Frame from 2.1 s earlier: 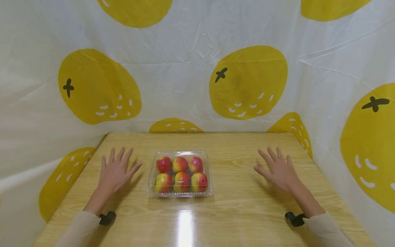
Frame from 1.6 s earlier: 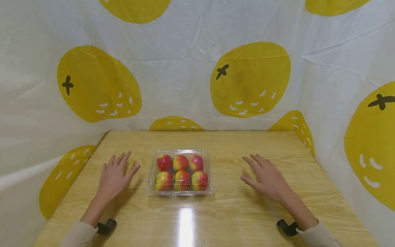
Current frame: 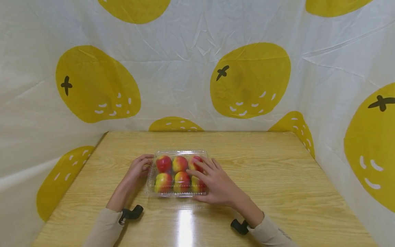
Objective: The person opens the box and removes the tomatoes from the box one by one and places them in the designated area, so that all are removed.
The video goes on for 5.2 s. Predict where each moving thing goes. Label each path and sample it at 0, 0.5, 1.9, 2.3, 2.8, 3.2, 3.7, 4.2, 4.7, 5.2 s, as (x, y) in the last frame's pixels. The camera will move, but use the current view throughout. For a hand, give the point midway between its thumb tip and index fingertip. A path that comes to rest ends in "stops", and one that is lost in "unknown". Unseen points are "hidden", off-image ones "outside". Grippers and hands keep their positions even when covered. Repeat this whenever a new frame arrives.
left hand: (156, 159) (157, 160) (154, 184) (155, 182) (156, 181) (156, 181) (157, 183) (157, 183) (154, 183) (155, 174)

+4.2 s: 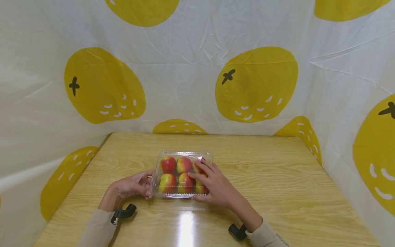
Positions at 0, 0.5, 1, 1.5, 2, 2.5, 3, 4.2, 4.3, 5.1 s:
left hand: (160, 186) (156, 186) (158, 177) (158, 168) (160, 169) stops

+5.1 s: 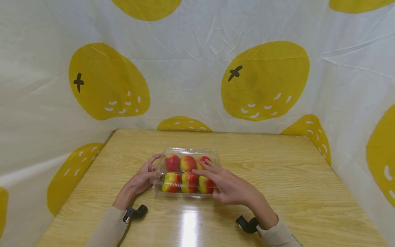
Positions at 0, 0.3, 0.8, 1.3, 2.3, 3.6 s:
clear plastic clamshell box: (188, 173) (188, 173) (189, 173) (189, 172) (189, 168) (190, 164)
right hand: (208, 183) (208, 184) (208, 180) (207, 171) (214, 140) (222, 122)

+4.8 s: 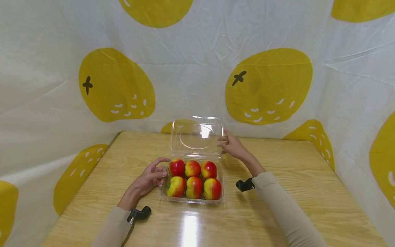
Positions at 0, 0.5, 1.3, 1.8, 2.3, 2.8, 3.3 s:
right hand: (226, 136) (226, 138) (224, 144) (224, 145) (224, 145) (227, 142) (220, 145)

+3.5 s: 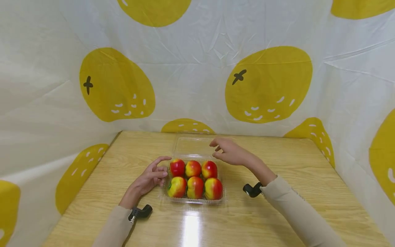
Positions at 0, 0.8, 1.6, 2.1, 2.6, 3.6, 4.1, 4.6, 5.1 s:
red and yellow tomato: (209, 169) (209, 169) (209, 168) (210, 166) (211, 163) (218, 160) (222, 158) (227, 156) (232, 154)
right hand: (215, 151) (209, 171) (210, 170) (210, 165) (213, 162) (221, 159) (226, 157) (232, 154) (237, 152)

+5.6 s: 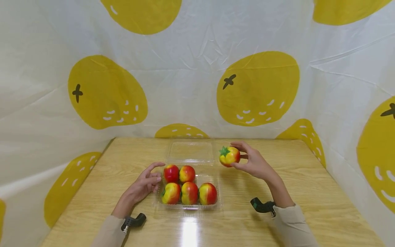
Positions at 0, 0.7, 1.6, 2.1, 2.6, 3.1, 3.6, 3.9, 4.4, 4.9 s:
red and yellow tomato: (230, 156) (234, 154) (241, 157) (240, 160) (239, 163) stops
right hand: (235, 155) (240, 153) (247, 156) (246, 158) (245, 162) (244, 163) (244, 161) stops

